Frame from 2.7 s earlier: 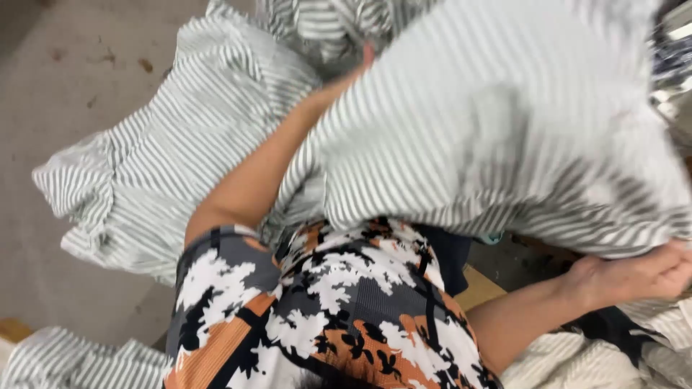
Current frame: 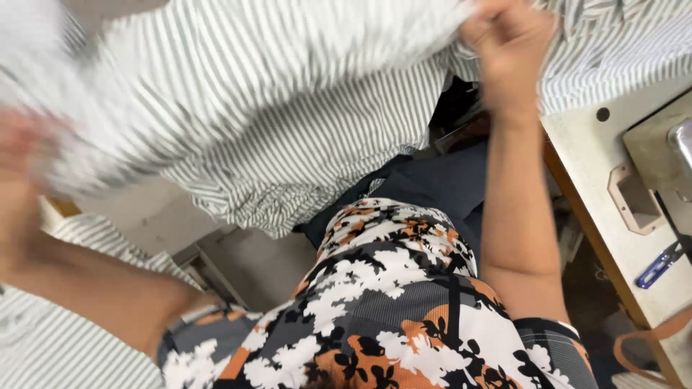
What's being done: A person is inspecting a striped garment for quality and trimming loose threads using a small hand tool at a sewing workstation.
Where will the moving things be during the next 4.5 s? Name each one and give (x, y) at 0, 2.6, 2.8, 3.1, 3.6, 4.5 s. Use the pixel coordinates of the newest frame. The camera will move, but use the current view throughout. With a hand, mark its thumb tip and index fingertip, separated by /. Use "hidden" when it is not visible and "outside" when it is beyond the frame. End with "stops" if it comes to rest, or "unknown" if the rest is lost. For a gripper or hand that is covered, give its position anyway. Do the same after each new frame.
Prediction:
green and white striped garment: (281, 86) (496, 140) (330, 195) outside (607, 294) (637, 306)
left hand: (41, 132)/(55, 131) (335, 270)/(305, 266) unknown
right hand: (466, 21)/(467, 31) (586, 86)/(654, 76) (479, 220)/(482, 201) (631, 318)/(639, 314) (673, 349)/(686, 362) outside

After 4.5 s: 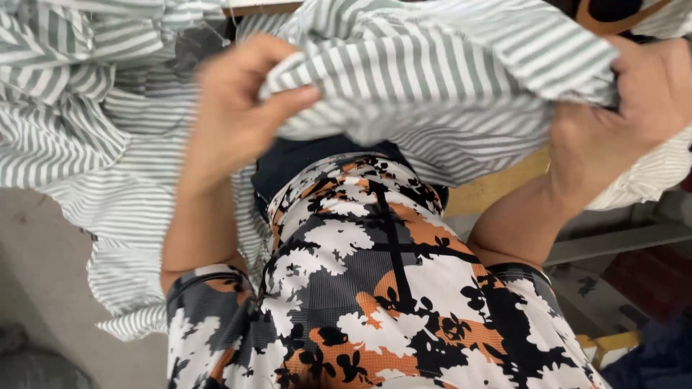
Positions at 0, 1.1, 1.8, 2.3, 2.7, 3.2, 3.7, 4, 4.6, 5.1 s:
green and white striped garment: (432, 86) (365, 72) (415, 64) (330, 93) (348, 78) (361, 84) (354, 69) (369, 69) (377, 62) (371, 51)
left hand: (325, 90)/(313, 79) (272, 107)/(268, 81) (326, 50)/(319, 48) unknown
right hand: (578, 69)/(577, 35) (406, 96)/(413, 92) (373, 57)/(373, 66) (400, 121)/(396, 116) (478, 130)/(498, 127) (424, 91)/(434, 89) (386, 108)/(399, 111) (408, 101)/(421, 105) (428, 76)/(432, 91) (457, 75)/(463, 81)

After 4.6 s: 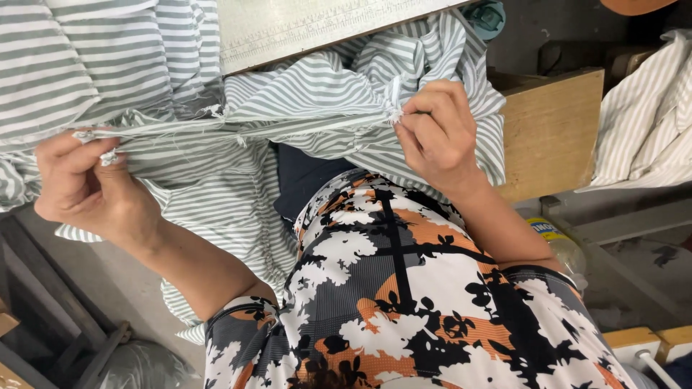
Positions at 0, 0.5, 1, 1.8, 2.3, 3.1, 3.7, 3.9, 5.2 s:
green and white striped garment: (346, 108) (336, 101) (338, 96) (351, 95) (343, 99) (353, 92) (365, 88) (377, 89) (343, 105)
left hand: (110, 138)/(111, 138) (115, 103)/(116, 94) (219, 46)/(224, 50) (171, 59)/(163, 60) (214, 57)/(203, 57) (246, 40)/(238, 35) (220, 12)/(205, 13) (220, 11)/(201, 16) (334, 83)/(328, 75)
right hand: (404, 107)/(408, 124) (437, 99)/(441, 108) (438, 83)/(433, 77) (427, 71)/(428, 81) (453, 75)/(456, 77) (449, 65)/(458, 68) (457, 75)/(463, 86) (461, 81)/(461, 90) (341, 82)/(340, 79)

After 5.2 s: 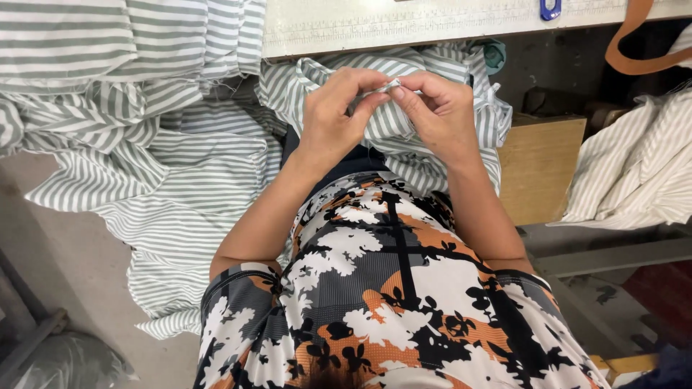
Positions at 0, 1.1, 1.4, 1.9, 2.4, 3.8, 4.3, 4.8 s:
green and white striped garment: (389, 113) (388, 112) (381, 111) (411, 101) (418, 90) (416, 98) (437, 92) (442, 112)
left hand: (385, 90)/(384, 83) (327, 115)/(321, 116) (325, 107)/(323, 99) (356, 38)/(356, 36) (357, 36)/(354, 34) (356, 38)/(352, 38) (425, 23)/(418, 12) (483, 36)/(477, 43)
right hand: (392, 91)/(389, 88) (459, 79)/(458, 85) (424, 91)/(428, 94) (505, 24)/(504, 39) (496, 27)/(494, 30) (500, 26)/(499, 25) (494, 27)/(492, 31) (502, 33)/(497, 36)

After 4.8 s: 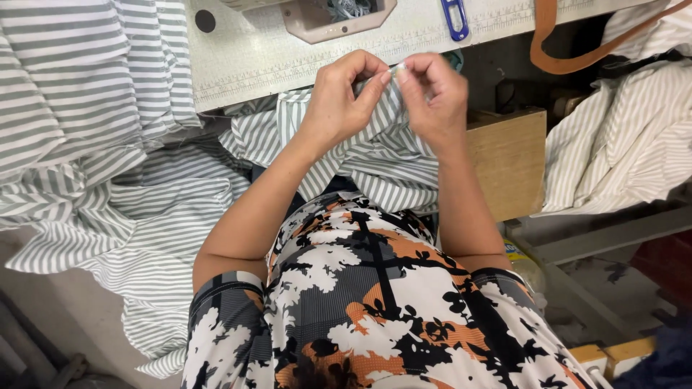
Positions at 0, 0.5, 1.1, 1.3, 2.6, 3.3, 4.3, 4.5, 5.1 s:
green and white striped garment: (368, 146) (370, 140) (373, 143) (366, 146) (368, 147) (365, 141) (354, 134) (354, 135) (360, 148)
blue thread snips: (454, 15) (447, 12) (403, 139) (391, 160) (389, 161) (397, 163) (387, 160) (387, 160) (462, 63)
left hand: (388, 74)/(386, 80) (364, 72)/(363, 80) (373, 112)/(373, 111) (371, 121)/(371, 119) (373, 134)/(377, 130) (362, 124)/(362, 123) (371, 132)/(370, 133) (372, 132)/(371, 134) (354, 137)/(356, 144)
right hand: (407, 68)/(405, 70) (447, 25)/(460, 14) (405, 155)/(393, 162) (396, 154)/(377, 169) (388, 144)/(384, 171) (402, 151)/(386, 179) (390, 149)/(378, 175) (388, 150)/(380, 177) (460, 72)/(465, 98)

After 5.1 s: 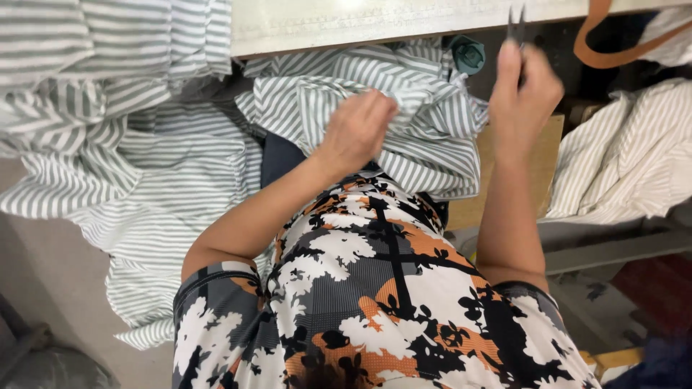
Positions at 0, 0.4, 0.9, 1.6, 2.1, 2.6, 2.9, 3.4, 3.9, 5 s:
green and white striped garment: (395, 119) (342, 138) (351, 139) (339, 138) (333, 149) (343, 145) (345, 141) (331, 170) (250, 159) (310, 128)
blue thread snips: (517, 38) outside outside outside outside hidden hidden hidden hidden hidden
left hand: (390, 107)/(390, 114) (318, 228)/(320, 238) (298, 86)/(280, 59) (269, 126)/(278, 73) (290, 114)/(285, 77) (315, 81)/(320, 81) (315, 119)/(318, 117) (294, 113)/(295, 120) outside (116, 50)/(152, 52)
right hand: (513, 47)/(510, 78) outside (353, 155)/(360, 163) (325, 82)/(338, 75) (348, 123)/(332, 122) (354, 117)/(346, 129) (347, 108)/(350, 100) (310, 89)/(301, 93) (392, 94)/(377, 84) (389, 106)/(395, 90)

